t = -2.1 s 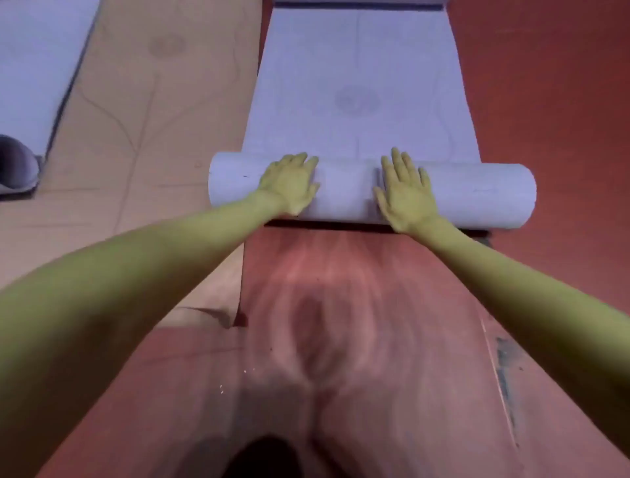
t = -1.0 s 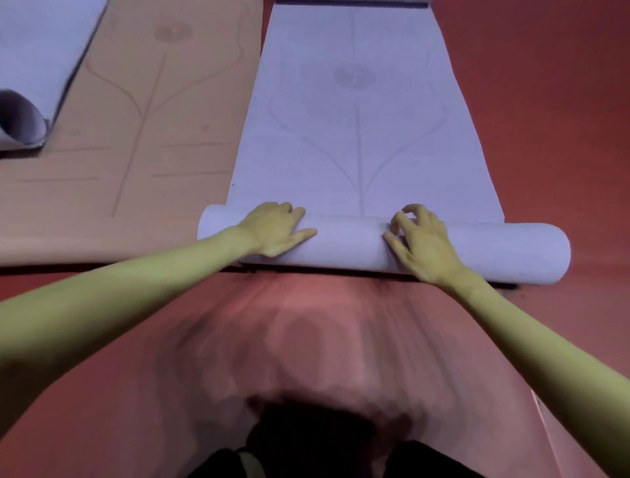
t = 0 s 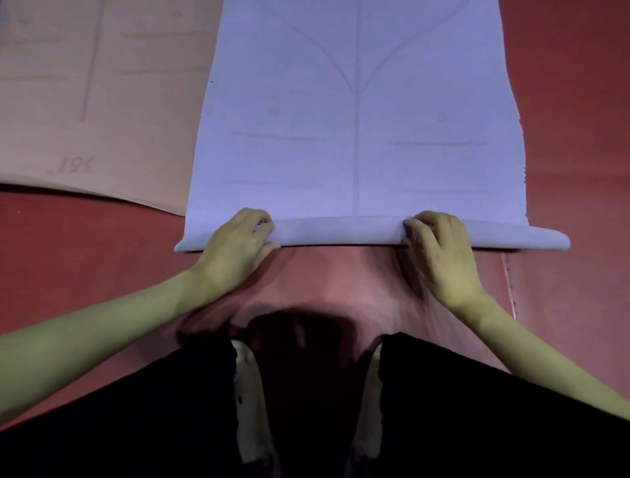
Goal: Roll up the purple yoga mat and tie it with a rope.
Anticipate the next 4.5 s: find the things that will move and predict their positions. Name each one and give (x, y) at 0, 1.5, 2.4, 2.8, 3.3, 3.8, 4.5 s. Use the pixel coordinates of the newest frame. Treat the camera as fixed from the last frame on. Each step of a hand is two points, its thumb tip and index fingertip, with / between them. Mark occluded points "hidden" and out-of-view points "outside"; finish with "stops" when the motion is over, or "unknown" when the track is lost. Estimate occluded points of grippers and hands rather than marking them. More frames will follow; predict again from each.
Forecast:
purple yoga mat: (358, 128) (362, 134) (363, 134) (363, 121) (363, 116) (364, 109) (365, 94)
left hand: (274, 239)/(262, 229) (286, 241)/(284, 236) (289, 244)/(281, 240) (293, 218)/(281, 222) (302, 216)/(290, 217) (306, 218)/(286, 208) (304, 191)/(293, 182)
right hand: (419, 235)/(413, 217) (417, 242)/(419, 237) (429, 242)/(422, 230) (418, 224)/(425, 221) (407, 227)/(421, 220) (409, 204)/(418, 208) (407, 185)/(417, 194)

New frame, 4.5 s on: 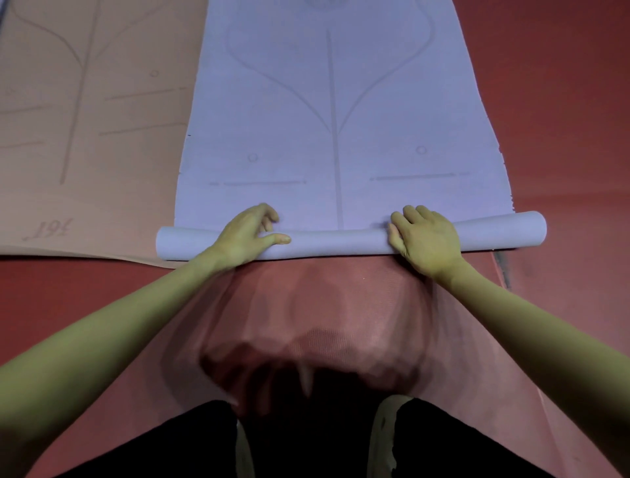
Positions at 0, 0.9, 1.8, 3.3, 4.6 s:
purple yoga mat: (340, 136) (339, 126) (337, 106) (335, 81) (366, 137)
left hand: (287, 237)/(276, 228) (291, 221)/(280, 218) (295, 202)/(288, 189) (293, 177)/(291, 159) (317, 270)/(312, 227)
right hand: (393, 223)/(405, 230) (375, 212)/(396, 212) (365, 205)/(386, 189) (360, 187)/(375, 157) (398, 257)/(396, 233)

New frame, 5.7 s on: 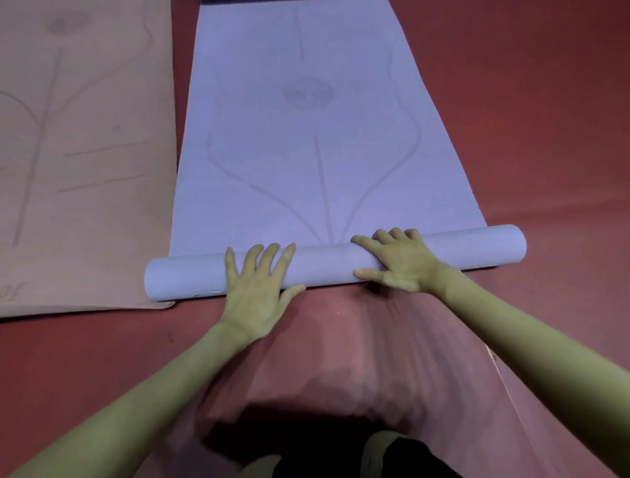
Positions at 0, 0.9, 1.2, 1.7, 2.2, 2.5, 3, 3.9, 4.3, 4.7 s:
purple yoga mat: (320, 158) (323, 151) (323, 146) (316, 132) (310, 117) (321, 107) (331, 90) (319, 84) (326, 104) (345, 167)
left hand: (298, 286)/(285, 254) (299, 256)/(279, 235) (299, 232)/(286, 211) (301, 220)/(284, 194) (301, 209)/(284, 186) (298, 203)/(285, 175) (295, 186)/(285, 173) (305, 182)/(282, 158) (312, 193)/(289, 170) (334, 266)/(306, 241)
right hand: (355, 269)/(354, 239) (355, 233)/(359, 215) (362, 241)/(363, 210) (355, 204)/(357, 188) (366, 220)/(369, 195) (364, 191)/(360, 173) (363, 205)/(366, 186) (346, 186)/(350, 157) (367, 196)/(357, 160) (396, 268)/(383, 227)

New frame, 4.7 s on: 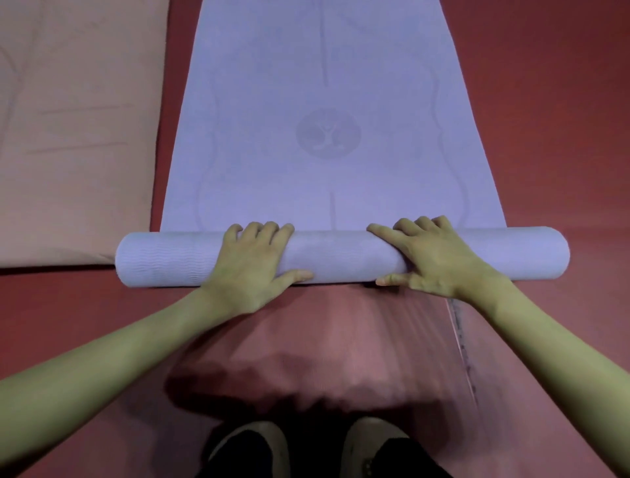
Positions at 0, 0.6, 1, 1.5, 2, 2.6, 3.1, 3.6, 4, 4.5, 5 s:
purple yoga mat: (333, 158) (332, 144) (331, 129) (329, 115) (328, 107) (329, 86) (337, 139) (340, 150) (340, 124) (339, 106) (343, 94)
left hand: (307, 270)/(284, 236) (309, 254)/(298, 212) (306, 247)/(293, 200) (304, 215)/(298, 180) (303, 208)/(297, 156) (306, 197)/(300, 139) (315, 268)/(306, 207) (323, 268)/(302, 223) (321, 216)/(305, 198) (319, 197)/(303, 184) (325, 218)/(309, 156)
right hand: (376, 281)/(371, 229) (373, 262)/(373, 213) (374, 201)/(378, 204) (366, 218)/(374, 186) (365, 186)/(369, 160) (354, 203)/(363, 147) (372, 274)/(375, 215) (375, 275)/(370, 231) (380, 230)/(385, 204) (382, 195)/(379, 175) (366, 213)/(376, 155)

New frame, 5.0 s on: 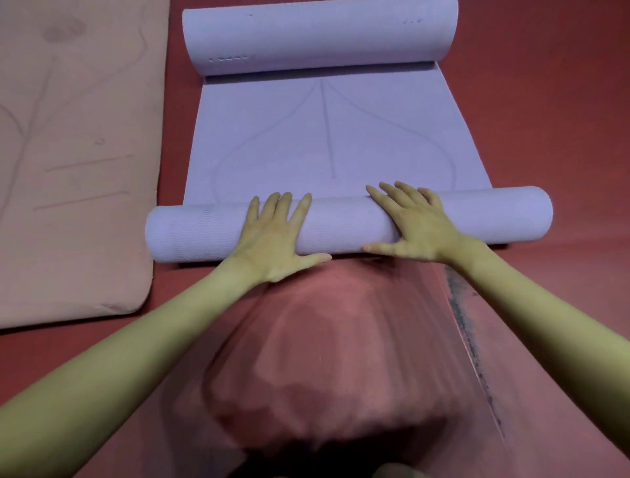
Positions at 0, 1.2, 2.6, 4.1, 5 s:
purple yoga mat: (335, 136) (346, 192) (346, 161) (348, 208) (346, 191)
left hand: (327, 254)/(306, 194) (332, 328)/(317, 268) (320, 263)/(307, 211) (305, 335)/(315, 255) (307, 286)/(308, 212)
right hand: (367, 247)/(371, 187) (399, 333)/(376, 269) (381, 240)/(384, 210) (382, 324)/(367, 258) (383, 295)/(378, 213)

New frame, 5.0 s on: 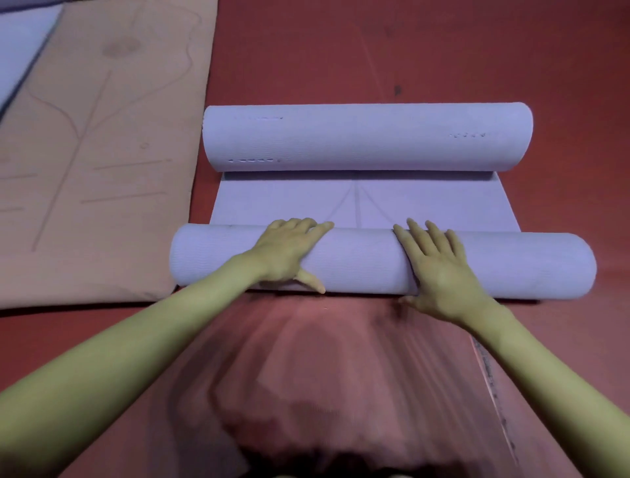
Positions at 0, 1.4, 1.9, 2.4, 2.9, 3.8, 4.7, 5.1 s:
purple yoga mat: (369, 202) (377, 247) (378, 234) (375, 214) (373, 204) (375, 261) (379, 227) (384, 212)
left hand: (326, 289)/(331, 220) (326, 339)/(319, 262) (336, 263)/(331, 239) (329, 219)/(322, 198) (340, 209)/(329, 187) (340, 277)/(333, 247) (343, 225)/(331, 192) (339, 195)/(324, 168)
right hand: (399, 305)/(399, 225) (403, 350)/(390, 275) (386, 306)/(392, 242) (375, 236)/(389, 213) (382, 198)/(393, 187) (383, 355)/(367, 269) (376, 226)/(387, 188) (361, 287)/(373, 218)

